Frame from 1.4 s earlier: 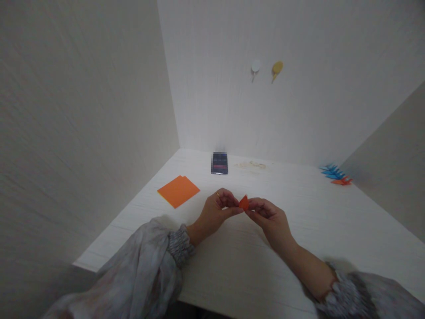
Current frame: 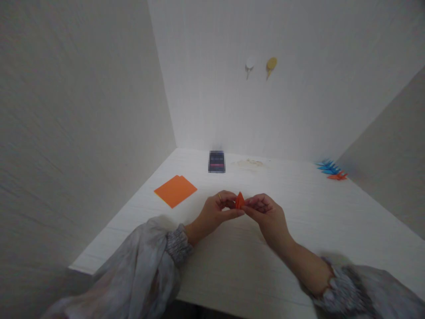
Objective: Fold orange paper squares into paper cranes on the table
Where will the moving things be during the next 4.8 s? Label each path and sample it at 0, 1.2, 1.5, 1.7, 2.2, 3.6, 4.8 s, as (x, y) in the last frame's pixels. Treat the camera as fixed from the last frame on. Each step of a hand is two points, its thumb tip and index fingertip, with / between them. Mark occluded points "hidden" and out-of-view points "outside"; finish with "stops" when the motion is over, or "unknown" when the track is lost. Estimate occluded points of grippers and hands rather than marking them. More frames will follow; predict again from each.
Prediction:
left hand: (243, 213)/(240, 202) (241, 210)/(232, 198) (241, 210)/(233, 201) (241, 211)/(233, 199) (241, 210)/(234, 198) (241, 213)/(237, 207) (238, 212)/(240, 209)
right hand: (243, 207)/(250, 204) (243, 210)/(245, 204) (243, 210)/(245, 204) (243, 210)/(245, 206) (244, 210)/(244, 197) (243, 211)/(242, 207) (243, 212)/(243, 213)

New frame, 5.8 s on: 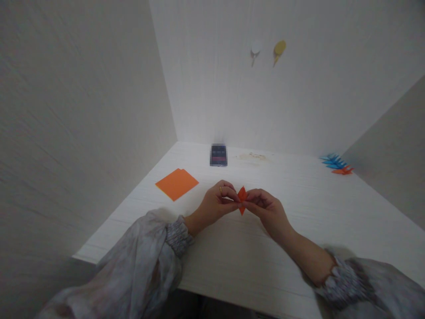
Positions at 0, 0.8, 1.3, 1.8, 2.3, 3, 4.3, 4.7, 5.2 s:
left hand: (243, 207)/(240, 203) (243, 202)/(233, 194) (243, 203)/(228, 191) (243, 203)/(227, 189) (243, 204)/(227, 189) (241, 199)/(244, 195) (243, 198)/(234, 192) stops
right hand: (245, 204)/(247, 200) (244, 202)/(248, 196) (245, 203)/(247, 192) (245, 203)/(248, 190) (245, 204)/(250, 189) (246, 196)/(254, 184) (248, 199)/(247, 195) (247, 199)/(250, 190) (245, 201)/(247, 193)

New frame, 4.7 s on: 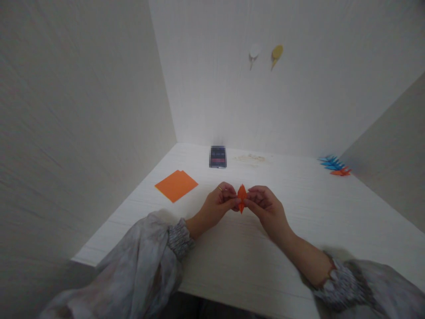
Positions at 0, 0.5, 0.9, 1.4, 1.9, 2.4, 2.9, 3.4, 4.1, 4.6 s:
left hand: (241, 200)/(234, 195) (241, 201)/(236, 193) (241, 202)/(237, 193) (241, 204)/(239, 198) (241, 206)/(239, 201) (242, 206)/(237, 201) (242, 204)/(233, 196) (241, 201)/(229, 193) stops
right hand: (247, 201)/(250, 192) (245, 203)/(247, 195) (244, 204)/(244, 199) (244, 206)/(244, 200) (246, 207)/(246, 204) (246, 206)/(244, 205) (244, 204)/(246, 202) (245, 203)/(246, 202) (244, 204)/(246, 204) (242, 204)/(242, 202)

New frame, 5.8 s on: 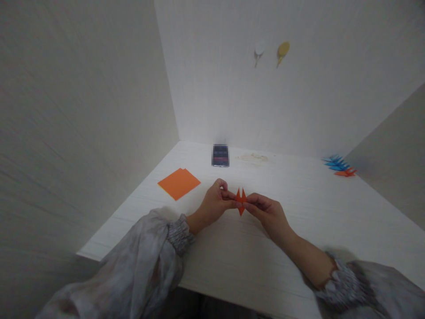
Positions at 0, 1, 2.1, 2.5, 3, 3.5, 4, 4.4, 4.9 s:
partly folded orange paper crane: (241, 202) (243, 202) (245, 211) (245, 214) (246, 216) (243, 210) (243, 203) (241, 205) (243, 208)
left hand: (243, 204)/(227, 190) (244, 202)/(229, 188) (247, 209)/(236, 194) (249, 212)/(240, 197) (249, 213)/(239, 198) (245, 206)/(233, 193) (243, 204)/(234, 189) (244, 207)/(232, 189) (246, 210)/(236, 194)

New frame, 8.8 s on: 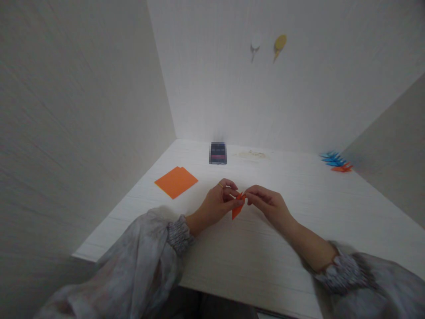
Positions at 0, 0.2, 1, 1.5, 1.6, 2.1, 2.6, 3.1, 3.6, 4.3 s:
partly folded orange paper crane: (238, 205) (238, 204) (237, 205) (238, 203) (238, 203) (238, 204) (235, 200) stops
left hand: (245, 202)/(236, 191) (244, 202)/(236, 191) (244, 201)/(236, 189) (243, 200)/(235, 188) (243, 200)/(235, 188) (244, 201)/(235, 189) (240, 198)/(235, 191) stops

